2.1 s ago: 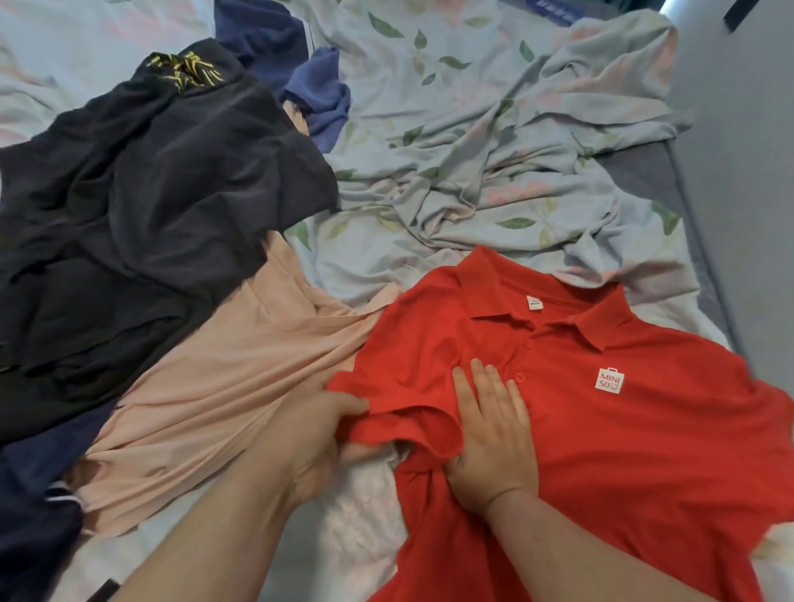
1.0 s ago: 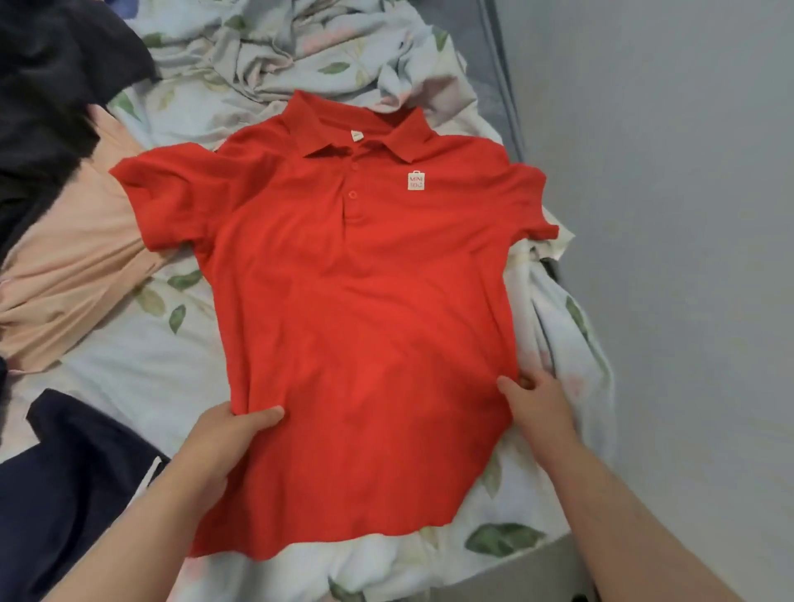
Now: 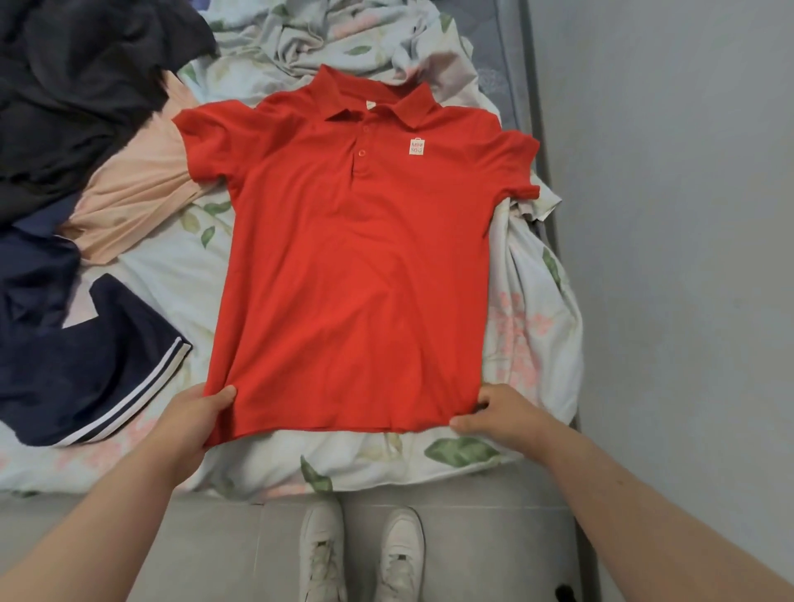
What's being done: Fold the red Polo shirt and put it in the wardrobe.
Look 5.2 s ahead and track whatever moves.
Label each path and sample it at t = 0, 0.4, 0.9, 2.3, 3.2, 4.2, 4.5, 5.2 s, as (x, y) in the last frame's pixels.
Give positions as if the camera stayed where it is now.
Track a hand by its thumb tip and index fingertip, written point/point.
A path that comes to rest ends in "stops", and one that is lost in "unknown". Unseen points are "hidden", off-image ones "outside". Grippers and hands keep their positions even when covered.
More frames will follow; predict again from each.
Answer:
red polo shirt: (357, 263) (363, 289) (354, 290) (379, 207) (396, 237) (349, 217) (346, 203) (353, 210)
left hand: (235, 388)/(244, 382) (206, 433)/(208, 445) (273, 324)/(254, 280) (513, 201)/(494, 142) (423, 164)/(410, 149) (226, 149)/(231, 146) (180, 170)/(185, 181) (202, 170)/(179, 170)
right hand: (449, 427)/(460, 421) (510, 429)/(507, 444) (439, 346)/(450, 304) (515, 163)/(515, 168) (496, 128)/(497, 103) (255, 196)/(288, 158) (246, 191)/(271, 153) (247, 198)/(270, 155)

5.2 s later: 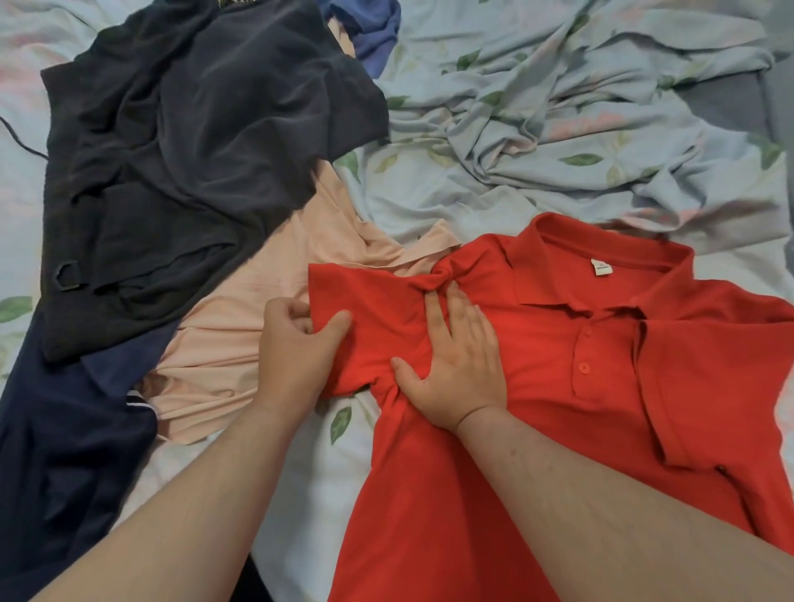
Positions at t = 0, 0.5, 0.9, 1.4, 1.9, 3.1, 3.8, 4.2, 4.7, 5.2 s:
red polo shirt: (577, 441) (572, 439) (538, 490) (584, 477) (565, 466) (577, 550) (579, 540) (660, 568) (636, 407) (596, 364)
left hand: (346, 315)/(314, 309) (310, 300)/(322, 296) (324, 303)/(329, 304) (544, 345)/(527, 297) (489, 327)/(477, 273) (477, 587)/(442, 506) outside outside (409, 306)/(417, 261) (440, 227)/(413, 193)
right hand: (395, 357)/(435, 292) (390, 355)/(437, 285) (479, 366)/(491, 317) (591, 398)/(591, 371) (677, 390)/(682, 343) (681, 584)/(690, 520) outside outside outside outside

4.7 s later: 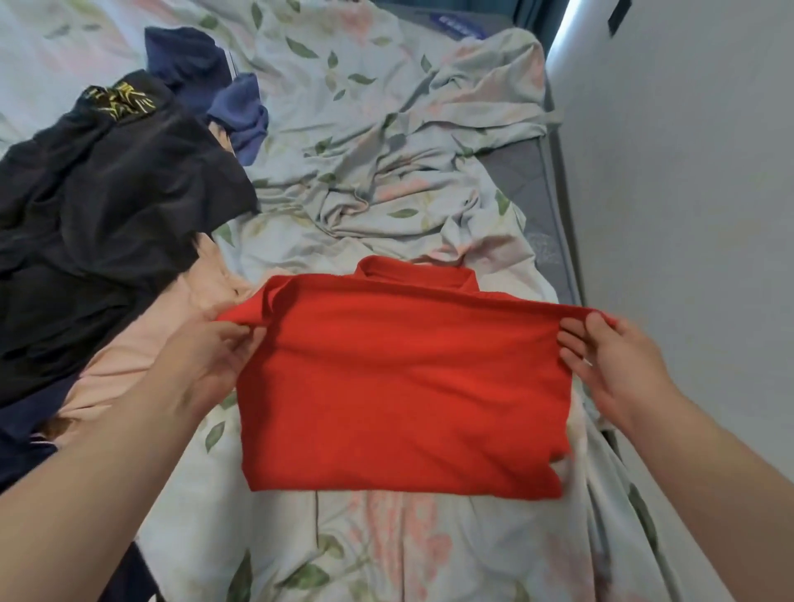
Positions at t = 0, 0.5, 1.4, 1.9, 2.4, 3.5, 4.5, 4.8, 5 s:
red polo shirt: (404, 382) (412, 360) (410, 361) (414, 368) (406, 366) outside (378, 504) (376, 475) (375, 448)
left hand: (250, 335)/(247, 303) (282, 275)/(266, 252) (295, 454)/(295, 448) (284, 467)/(298, 450) (248, 431)/(245, 425) outside (238, 357)/(230, 372) (244, 333)/(237, 349) (235, 316)/(230, 332)
right hand: (589, 315)/(580, 311) (536, 283)/(545, 267) (517, 448)/(517, 441) (533, 471)/(535, 469) (547, 454)/(553, 448) outside (541, 379)/(537, 386) (516, 357)/(516, 365) (512, 332)/(516, 345)

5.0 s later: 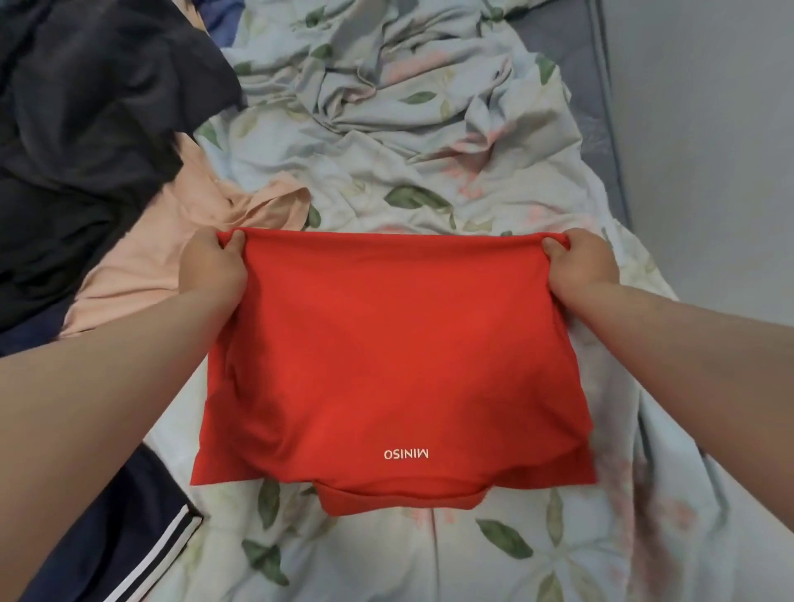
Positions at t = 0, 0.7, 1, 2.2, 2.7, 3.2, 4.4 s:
red polo shirt: (397, 366) (399, 359) (390, 359) (368, 368) (286, 346) (275, 353) (300, 543)
left hand: (233, 230)/(230, 249) (361, 346)/(330, 299) (362, 343)/(326, 298) (411, 280)/(420, 262) (206, 287)/(209, 270) (216, 390)/(214, 384) outside/(198, 587)
right hand: (550, 236)/(553, 252) (467, 348)/(474, 302) (477, 339)/(486, 303) (390, 412)/(404, 342) (186, 415)/(215, 344) (346, 415)/(357, 388) outside/(389, 583)

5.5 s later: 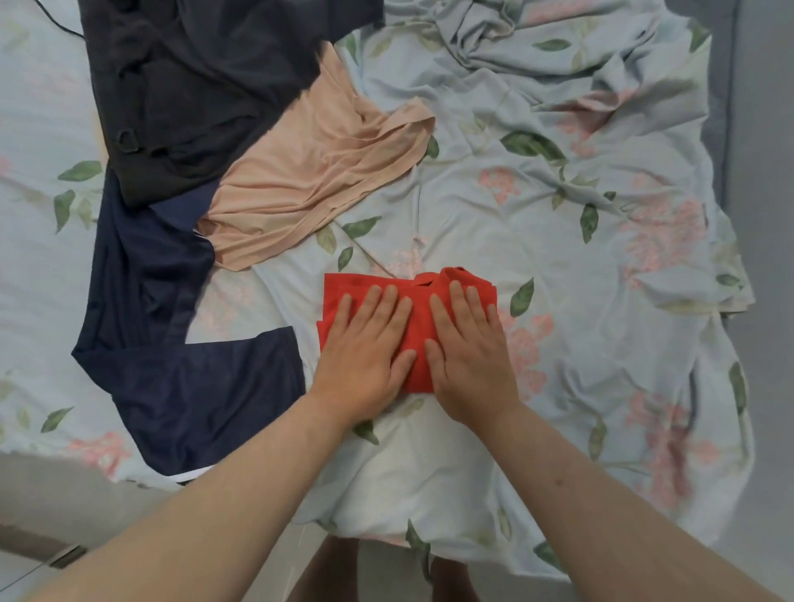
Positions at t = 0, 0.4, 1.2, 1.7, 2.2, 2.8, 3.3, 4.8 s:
left hand: (411, 347)/(403, 297) (403, 326)/(384, 278) (388, 334)/(330, 308) (344, 326)/(338, 312) unknown
right hand: (433, 340)/(437, 302) (426, 328)/(441, 289) (445, 322)/(492, 311) (462, 320)/(467, 315) unknown

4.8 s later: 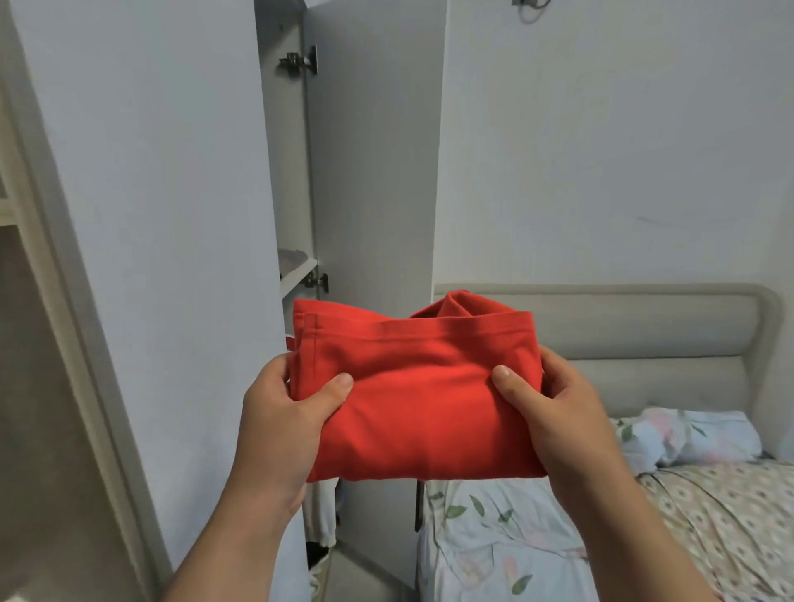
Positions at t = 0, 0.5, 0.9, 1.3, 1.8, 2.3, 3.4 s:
red polo shirt: (417, 393) (374, 319) (369, 290) (362, 270) (338, 255) (310, 239) (270, 245)
left hand: (345, 376)/(331, 362) (334, 304)/(319, 301) (334, 280)/(322, 277) (335, 262)/(324, 257) (315, 248)/(306, 249) (290, 235)/(282, 235) (257, 233)/(223, 215)
right hand: (488, 370)/(494, 346) (423, 299)/(427, 288) (409, 277)/(411, 269) (392, 258)/(391, 250) (374, 250)/(364, 233) (341, 226)/(340, 213) (278, 224)/(268, 221)

